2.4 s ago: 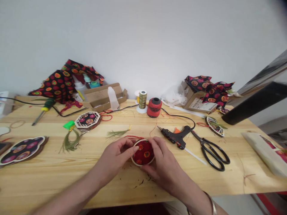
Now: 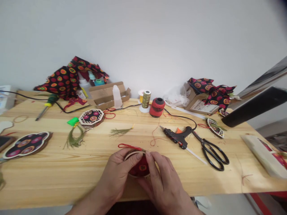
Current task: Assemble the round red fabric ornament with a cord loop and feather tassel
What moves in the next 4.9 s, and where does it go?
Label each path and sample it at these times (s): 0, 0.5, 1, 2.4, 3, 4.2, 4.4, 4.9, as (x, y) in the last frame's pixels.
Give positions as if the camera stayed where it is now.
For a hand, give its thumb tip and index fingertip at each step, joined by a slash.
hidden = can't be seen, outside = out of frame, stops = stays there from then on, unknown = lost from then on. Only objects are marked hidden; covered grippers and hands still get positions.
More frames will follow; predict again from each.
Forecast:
round red fabric ornament with cord loop: (139, 164) (138, 164) (137, 166) (142, 184) (143, 185) (140, 139) (140, 140) (142, 144)
left hand: (144, 154)/(144, 152) (146, 157)/(144, 153) (145, 158)/(143, 157) (152, 177)/(151, 172) (152, 177)/(153, 173) (147, 132)/(146, 131) (147, 133)/(145, 133) (150, 139)/(149, 138)
right hand: (143, 177)/(147, 155) (144, 176)/(147, 158) (142, 178)/(147, 160) (148, 171)/(149, 171) (152, 159)/(152, 173) (146, 125)/(145, 131) (145, 130)/(145, 133) (147, 120)/(147, 131)

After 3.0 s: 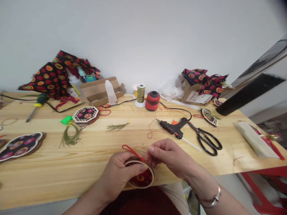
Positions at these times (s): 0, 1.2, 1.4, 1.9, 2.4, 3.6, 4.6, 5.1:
round red fabric ornament with cord loop: (139, 173) (136, 132) (136, 133) (138, 137) stops
left hand: (149, 166)/(149, 162) (142, 125)/(141, 124) (143, 126)/(141, 126) (145, 131)/(145, 131) (146, 132)/(145, 132) (145, 130)/(143, 129) stops
right hand: (147, 149)/(149, 162) (141, 118)/(141, 124) (140, 123)/(141, 126) (141, 113)/(142, 124) (143, 113)/(145, 117) (141, 123)/(140, 124) stops

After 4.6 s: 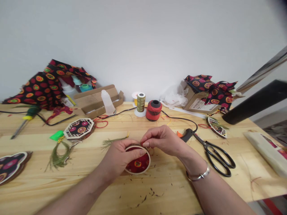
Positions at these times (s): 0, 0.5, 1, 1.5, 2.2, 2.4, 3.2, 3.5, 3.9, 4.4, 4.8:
right hand: (142, 145)/(141, 145) (141, 143)/(141, 145) (142, 142)/(141, 146) (143, 143)/(142, 145) (145, 133)/(142, 142) (143, 130)/(142, 144) (134, 139)/(141, 144) (137, 139)/(141, 142) (139, 138)/(141, 142) (140, 142)/(143, 146) (140, 143)/(143, 147)

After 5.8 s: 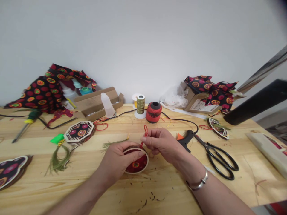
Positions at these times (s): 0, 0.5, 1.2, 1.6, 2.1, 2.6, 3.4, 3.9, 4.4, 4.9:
round red fabric ornament with cord loop: (135, 160) (135, 160) (135, 161) (136, 161) (135, 162) (135, 162) (136, 162) (133, 159) (136, 164) (138, 177)
left hand: (145, 152)/(144, 149) (144, 151)/(143, 144) (145, 152)/(144, 148) (145, 153)/(145, 148) (145, 154)/(145, 149) (145, 154)/(145, 151) (144, 152)/(143, 148) (141, 147)/(139, 143) (146, 153)/(143, 150) (145, 164)/(147, 158)
right hand: (141, 139)/(146, 143) (143, 137)/(147, 138) (143, 135)/(141, 137) (140, 147)/(142, 147) (141, 148)/(142, 147) (141, 149)/(142, 147) (144, 132)/(143, 144) (143, 148)/(144, 153) (147, 158)/(145, 160) (149, 165)/(149, 168)

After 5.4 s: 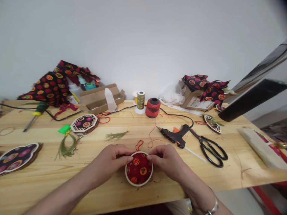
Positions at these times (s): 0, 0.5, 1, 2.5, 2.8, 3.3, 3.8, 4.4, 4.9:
round red fabric ornament with cord loop: (139, 168) (138, 162) (138, 164) stops
left hand: (136, 157)/(143, 155) (132, 153)/(139, 152) (132, 153)/(136, 156) (132, 173)/(131, 148) (131, 170)/(131, 148) (131, 170)/(130, 148) (134, 173)/(131, 147) (134, 175)/(131, 147) (134, 175)/(133, 148)
right hand: (148, 157)/(147, 161) (147, 150)/(146, 156) (147, 151)/(147, 160) (142, 175)/(139, 152) (180, 143)/(179, 135) (175, 135)/(175, 124) (148, 179)/(145, 152) stops

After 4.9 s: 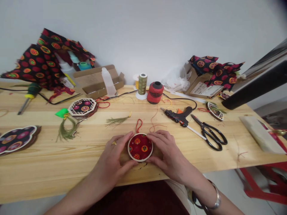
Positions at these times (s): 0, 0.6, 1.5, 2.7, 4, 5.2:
left hand: (136, 156)/(135, 132) (135, 156)/(133, 132) (134, 155)/(134, 133) (133, 153)/(136, 133) (131, 152)/(135, 134) (134, 152)/(136, 133)
right hand: (148, 158)/(145, 136) (148, 158)/(145, 136) (145, 159)/(143, 135) (144, 158)/(141, 136) (146, 164)/(145, 137) (145, 159)/(142, 137)

